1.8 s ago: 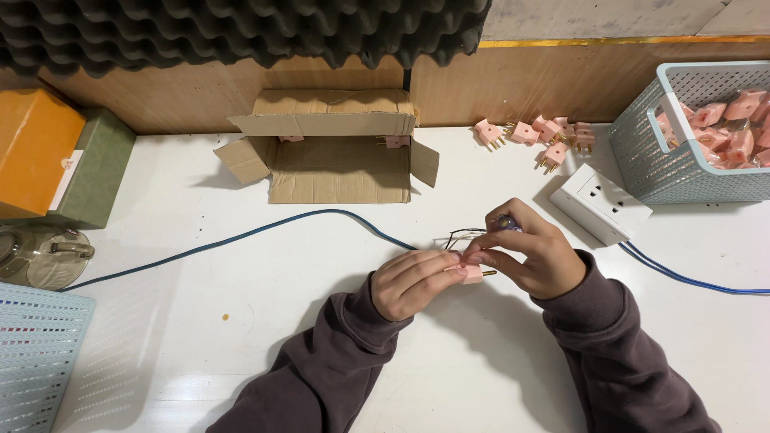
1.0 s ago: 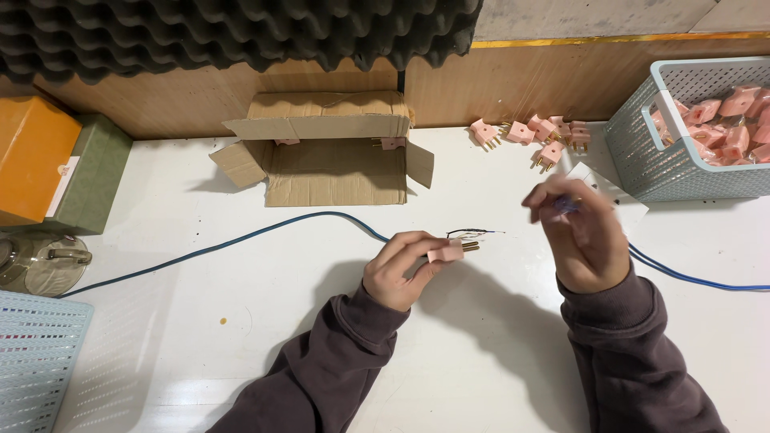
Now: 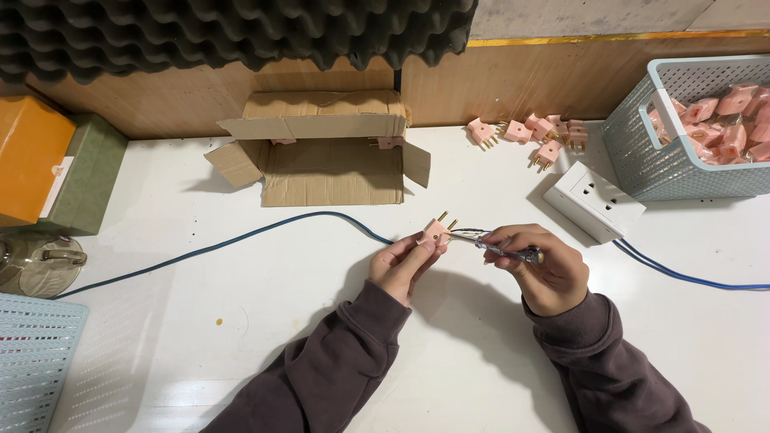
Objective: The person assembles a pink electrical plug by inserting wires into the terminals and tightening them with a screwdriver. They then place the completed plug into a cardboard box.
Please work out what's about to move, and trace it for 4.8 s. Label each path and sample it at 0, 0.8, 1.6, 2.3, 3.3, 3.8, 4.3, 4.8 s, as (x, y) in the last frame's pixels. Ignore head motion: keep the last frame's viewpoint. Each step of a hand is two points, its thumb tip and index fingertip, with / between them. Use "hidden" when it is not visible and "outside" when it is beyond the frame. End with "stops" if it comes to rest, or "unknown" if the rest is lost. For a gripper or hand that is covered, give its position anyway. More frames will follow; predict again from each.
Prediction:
pink electrical plug: (434, 235) (433, 234) (414, 223) (400, 215) (406, 220) (416, 228) (419, 239) (433, 256)
clear-handled screwdriver: (493, 248) (483, 252) (467, 247) (449, 244) (451, 244) (448, 249) (451, 256) (464, 260)
left hand: (435, 241)/(430, 231) (433, 245)/(426, 233) (416, 235)/(404, 223) (403, 230)/(390, 216) (406, 230)/(396, 217) (407, 237)/(409, 230) (411, 246)/(409, 242) (426, 262)/(426, 268)
right hand: (500, 258)/(503, 253) (490, 263)/(490, 258) (477, 257)/(475, 245) (451, 255)/(454, 243) (458, 251)/(461, 244) (461, 252)/(453, 250) (458, 260)/(454, 255) (458, 264)/(467, 259)

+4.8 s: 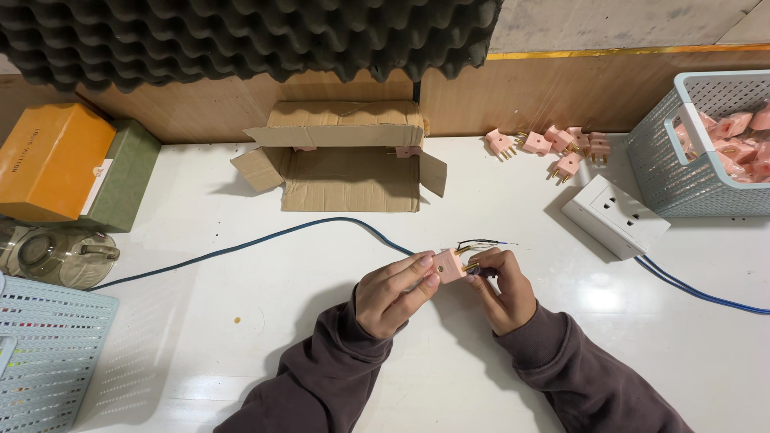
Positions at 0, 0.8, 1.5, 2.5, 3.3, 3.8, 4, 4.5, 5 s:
pink electrical plug: (446, 266) (427, 230) (428, 230) (431, 233) (427, 235) (431, 236) (430, 236) (433, 237) (402, 217)
clear-handled screwdriver: (478, 271) (477, 268) (473, 269) (477, 271) (475, 267) (475, 270) (474, 270) (473, 270) (556, 217)
left hand: (439, 272)/(439, 277) (431, 245)/(421, 229) (432, 244)/(422, 230) (435, 246)/(424, 234) (430, 248)/(418, 238) (430, 249)/(421, 240) (429, 248)/(421, 240) (432, 250)/(425, 238) (413, 231)/(398, 217)
right hand: (472, 275)/(481, 270) (471, 274)/(475, 262) (476, 276)/(473, 261) (476, 275)/(480, 274) (476, 272)/(481, 268) (476, 278)/(486, 273) (470, 277)/(482, 275) (471, 274)/(467, 276) (556, 218)/(558, 207)

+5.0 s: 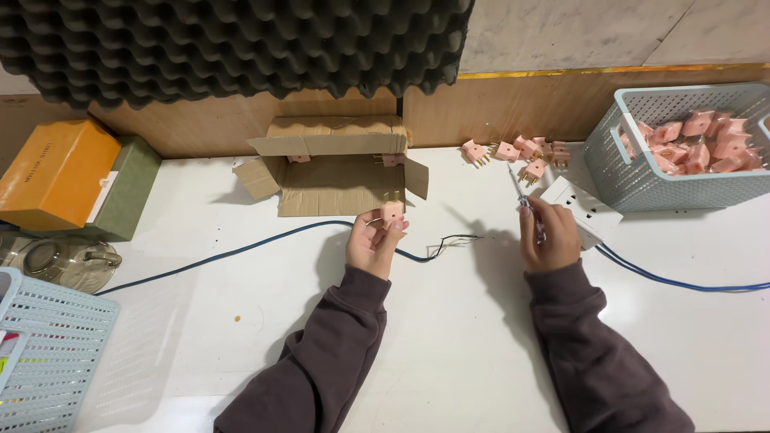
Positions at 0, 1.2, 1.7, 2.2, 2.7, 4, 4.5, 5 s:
pink electrical plug: (392, 213) (442, 246) (451, 259) (469, 249) (458, 249) (463, 256) (453, 267) (453, 267)
clear-handled screwdriver: (527, 207) (505, 212) stops
left hand: (403, 224)/(389, 214) (443, 258)/(434, 235) (453, 254)/(451, 246) (448, 257)/(445, 245) (441, 249)/(440, 249) (451, 263)/(434, 239) (445, 252)/(462, 250) (444, 252)/(462, 251)
right hand: (527, 207)/(528, 199) (475, 251)/(486, 217) (455, 272)/(453, 245) (476, 249)/(461, 246) (462, 264)/(464, 248) (478, 257)/(472, 260) (446, 289)/(453, 288) (444, 289)/(452, 290)

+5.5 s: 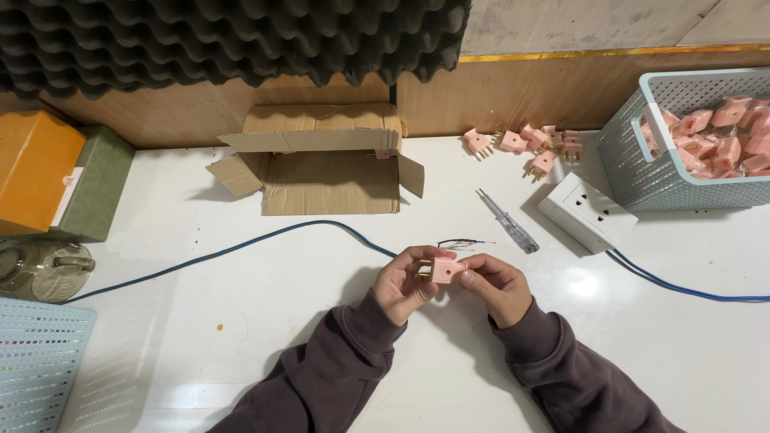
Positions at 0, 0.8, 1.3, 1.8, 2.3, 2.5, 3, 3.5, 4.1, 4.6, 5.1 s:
pink electrical plug: (445, 271) (441, 267) (439, 254) (371, 174) hidden hidden hidden hidden hidden hidden (383, 159)
left hand: (442, 288)/(443, 253) (441, 273)/(434, 264) (443, 262)/(440, 245) (374, 182)/(356, 177) (370, 170)/(361, 164) (366, 170)/(357, 169) (383, 162)/(360, 167) (376, 165)/(363, 173) (389, 159)/(357, 147) (374, 161)/(359, 179) (371, 208)/(357, 204)
right hand: (463, 272)/(457, 271) (454, 271)/(445, 281) (462, 265)/(458, 253) (500, 238)/(496, 226) (501, 239)/(496, 228) (503, 239)/(495, 228) (503, 237)/(496, 226) (506, 236)/(499, 225) (504, 236)/(496, 226) (510, 233)/(502, 223) (528, 162)/(559, 156)

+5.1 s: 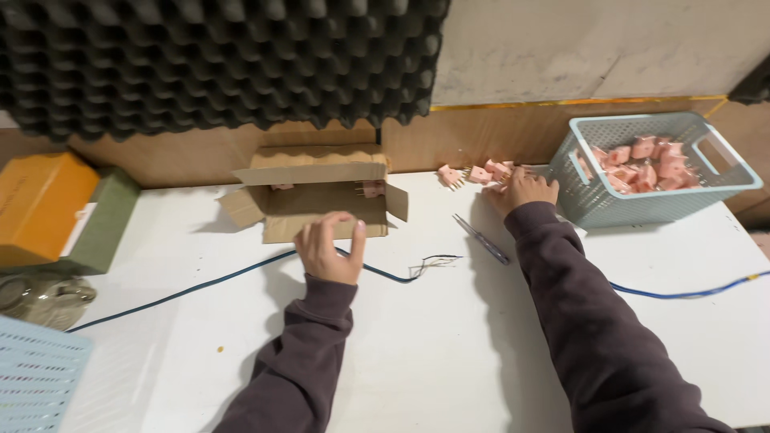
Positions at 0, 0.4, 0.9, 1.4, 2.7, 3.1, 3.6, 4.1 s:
clear-handled screwdriver: (484, 241) (484, 241) (484, 241) (479, 237) (466, 253) (453, 270) stops
pink electrical plug: (505, 186) (513, 178) (435, 266) (393, 249) (398, 254) (396, 253) (396, 260) (403, 264)
left hand: (361, 224)/(349, 221) (369, 239)/(361, 232) (429, 282)/(414, 241) (393, 256)/(384, 237) (409, 265)/(391, 239) (405, 261)/(391, 235) (406, 266)/(394, 247) (415, 273)/(402, 251)
right hand: (491, 189)/(516, 184) (502, 187)/(524, 169) (437, 280)/(447, 244) (479, 241)/(489, 227) (467, 264)/(474, 253) (455, 276)/(457, 271) stops

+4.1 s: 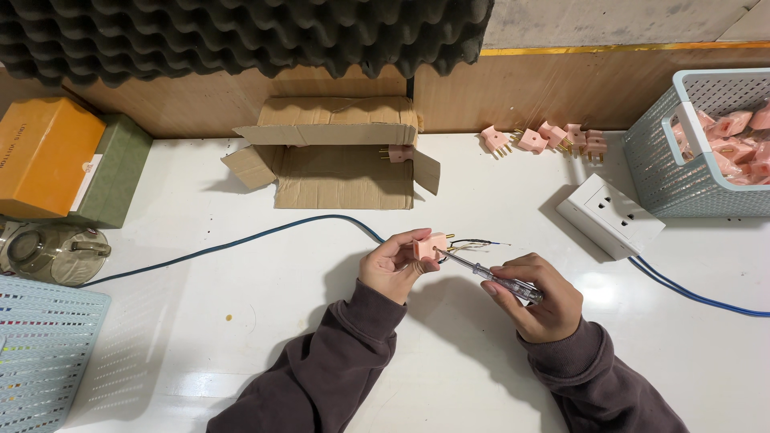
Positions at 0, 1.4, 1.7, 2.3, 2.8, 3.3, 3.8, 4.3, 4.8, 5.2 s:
clear-handled screwdriver: (491, 275) (509, 272) (509, 276) (508, 274) (506, 282) (504, 283) (505, 282) (501, 278) (508, 272) (509, 266)
pink electrical plug: (431, 249) (443, 263) stops
left hand: (443, 263)/(430, 236) (456, 277)/(445, 254) (456, 276)/(448, 257) (457, 278)/(456, 260) (452, 272)/(452, 253) (447, 266)/(449, 247) (451, 271)/(451, 251) (445, 262)/(448, 254) (452, 271)/(451, 255) (450, 268)/(449, 252)
right hand: (490, 281)/(495, 274) (511, 280)/(539, 276) (511, 281)/(519, 273) (523, 283)/(530, 263) (520, 291)/(532, 283) (521, 296)/(528, 287) (520, 293)/(528, 276) (532, 300)/(532, 266) (540, 283)/(544, 248) (543, 271)/(549, 242)

